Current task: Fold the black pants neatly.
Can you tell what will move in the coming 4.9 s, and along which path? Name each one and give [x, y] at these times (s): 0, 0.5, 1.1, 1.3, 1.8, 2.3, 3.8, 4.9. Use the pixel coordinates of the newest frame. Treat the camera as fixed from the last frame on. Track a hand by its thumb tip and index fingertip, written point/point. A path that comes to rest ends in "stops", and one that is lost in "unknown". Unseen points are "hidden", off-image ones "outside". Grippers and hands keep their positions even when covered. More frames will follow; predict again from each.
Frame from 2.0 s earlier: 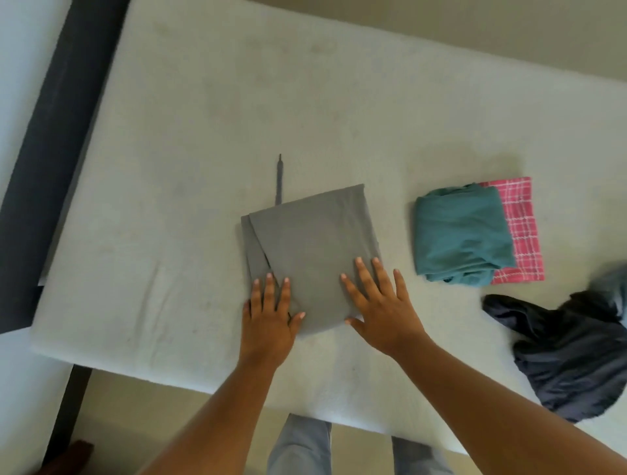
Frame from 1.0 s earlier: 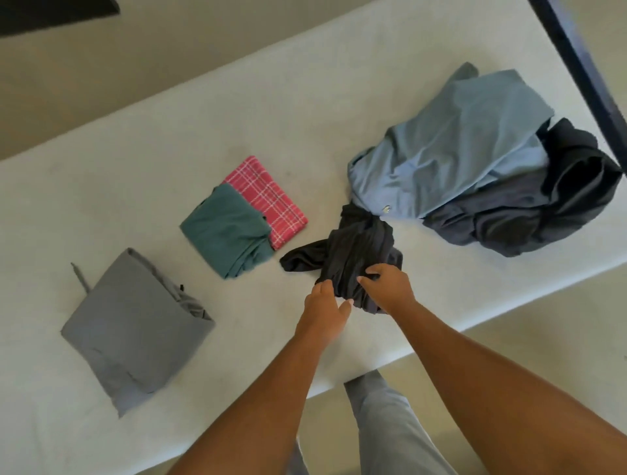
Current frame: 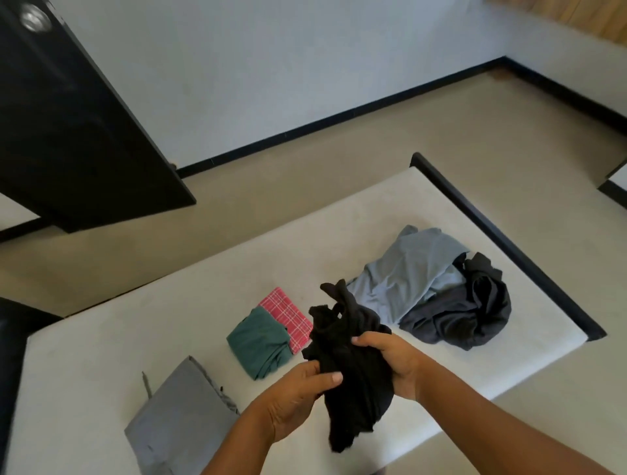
black pants: [350, 367] [338, 354] [349, 362] [353, 363] [374, 294] [357, 253] [329, 54] outside
left hand: [344, 380]/[349, 362] [326, 348]/[330, 327] [352, 350]/[344, 323] [345, 343]/[304, 282] [339, 259]/[326, 248] [249, 97]/[282, 89] unknown
right hand: [350, 345]/[339, 346] [372, 326]/[370, 301] [360, 339]/[344, 310] [365, 317]/[367, 302] [390, 228]/[378, 210] [446, 128]/[438, 97] outside unknown

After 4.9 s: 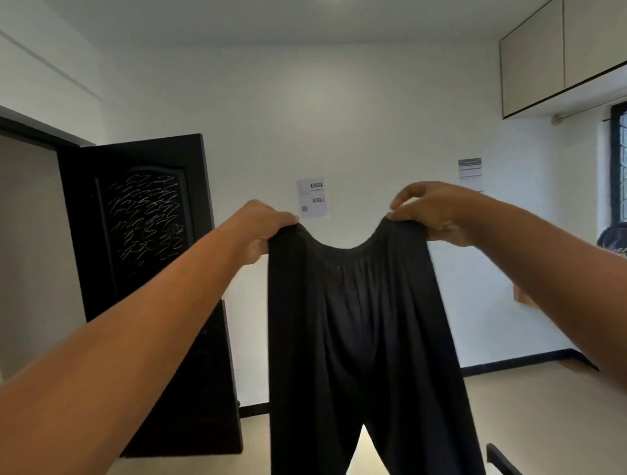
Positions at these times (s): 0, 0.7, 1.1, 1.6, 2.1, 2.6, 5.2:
black pants: [362, 348] [372, 310] [374, 297] [376, 305] [375, 324] [354, 296] outside
left hand: [304, 220]/[297, 222] [345, 212]/[319, 185] [324, 187]/[312, 164] [321, 180]/[307, 184] [321, 178]/[307, 175] [311, 161]/[317, 171] [273, 426]/[281, 417]
right hand: [384, 217]/[385, 214] [380, 163]/[362, 155] [412, 153]/[396, 145] [405, 177]/[388, 177] [395, 156]/[375, 140] [386, 141]/[385, 118] unknown

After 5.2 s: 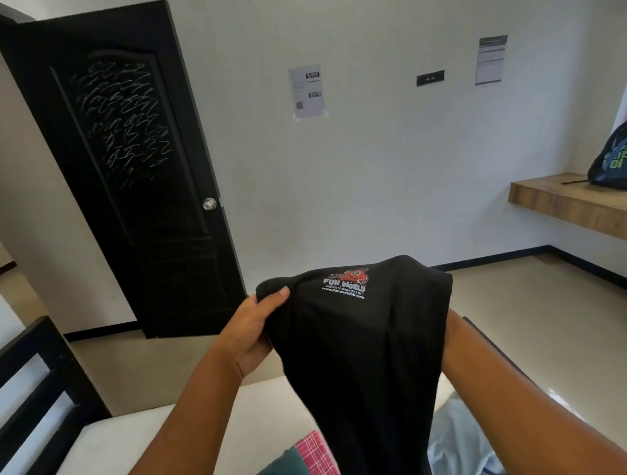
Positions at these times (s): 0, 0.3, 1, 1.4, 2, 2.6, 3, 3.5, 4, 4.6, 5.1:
black pants: [362, 357] [336, 371] [335, 387] [330, 406] [317, 443] [334, 434] [346, 401] outside outside outside outside
left hand: [288, 291]/[294, 287] [272, 290]/[284, 289] [265, 331]/[262, 313] [269, 345]/[267, 331] [263, 383]/[258, 369] [273, 386]/[278, 378] [291, 357]/[290, 357] outside outside outside outside

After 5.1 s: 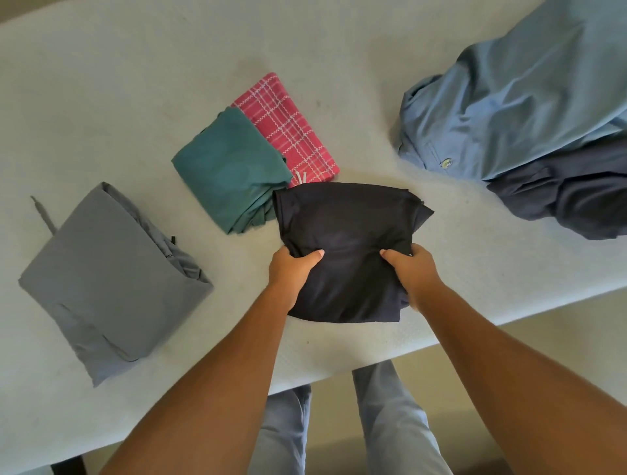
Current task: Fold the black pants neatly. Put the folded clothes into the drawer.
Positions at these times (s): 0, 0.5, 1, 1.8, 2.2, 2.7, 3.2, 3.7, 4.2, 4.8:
black pants: [348, 252] [302, 280] [67, 297] [96, 296] [101, 284] stops
folded green garment: [230, 170] [230, 170] [230, 170] [230, 170] [230, 170] [230, 170] [230, 170] [231, 169] [261, 123] [277, 147]
red plaid cloth: [289, 129] [289, 129] [289, 129] [289, 129] [289, 129] [289, 129] [289, 129] [289, 129] [271, 113] [251, 96]
left hand: [323, 249]/[299, 249] [262, 274]/[256, 264] [41, 314]/[50, 309] [129, 334]/[84, 321] [224, 284]/[193, 264] [313, 252]/[265, 215] [284, 227]/[241, 226] [228, 166]/[219, 183] [249, 137]/[262, 136] [270, 149]/[268, 150]
right hand: [383, 248]/[395, 249] [345, 269]/[344, 244] [122, 267]/[129, 238] [224, 283]/[240, 250] [287, 271]/[308, 246] [356, 240]/[377, 205] [319, 203]/[341, 169] [247, 169]/[269, 151] [269, 108]/[293, 105] [297, 140]/[307, 135]

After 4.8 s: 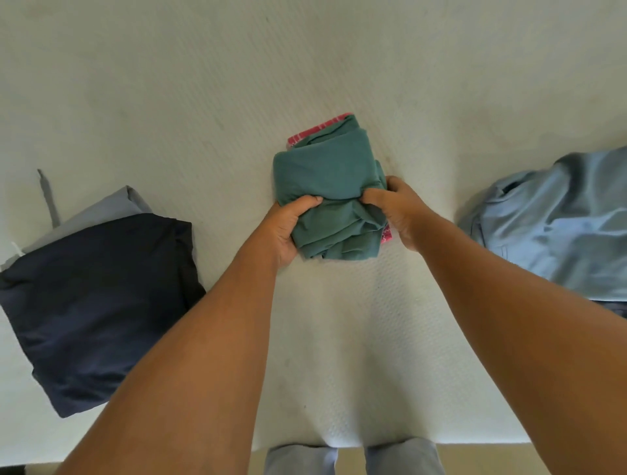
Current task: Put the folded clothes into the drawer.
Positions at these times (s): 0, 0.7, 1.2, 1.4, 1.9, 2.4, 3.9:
folded green garment: [331, 194] [444, 317] hidden hidden hidden hidden outside
red plaid cloth: [318, 130] outside hidden hidden hidden hidden outside
left hand: [325, 198]/[318, 192] [447, 375]/[420, 307] unknown
right hand: [358, 196]/[366, 187] [523, 358]/[484, 283] unknown

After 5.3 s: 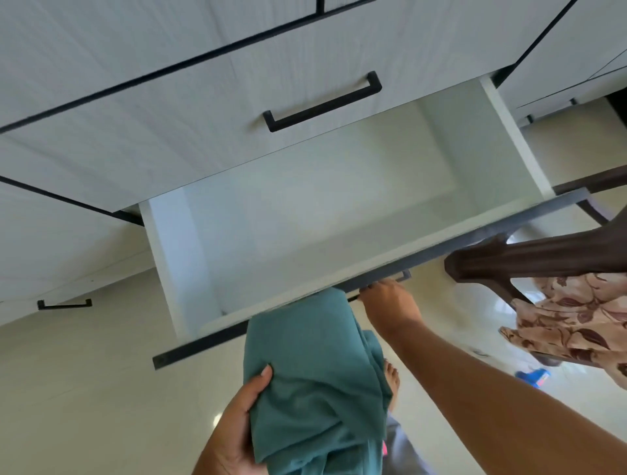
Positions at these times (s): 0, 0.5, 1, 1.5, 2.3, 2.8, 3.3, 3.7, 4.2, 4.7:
folded green garment: [315, 387] [285, 389] [272, 361] [278, 342] [229, 229] [224, 235] [224, 235] [224, 235] hidden hidden
red plaid cloth: [384, 449] [358, 440] [273, 445] [281, 422] [239, 276] [271, 260] [271, 260] [271, 260] hidden hidden
white wardrobe drawer with black handle: [348, 225] [361, 228] [367, 251] [377, 278] [327, 282] [327, 282] [327, 282] [327, 282] hidden hidden
left hand: [288, 389]/[308, 380] [239, 373]/[273, 367] [239, 346]/[263, 345] [249, 334]/[265, 333] [221, 231]/[203, 232] [224, 287]/[213, 265] [158, 452]/[80, 416] outside unknown
right hand: [374, 297]/[366, 294] [351, 334]/[345, 326] [358, 382]/[372, 376] [359, 394]/[370, 394] [254, 233]/[259, 210] [269, 273]/[271, 234] [152, 441]/[154, 344] outside unknown

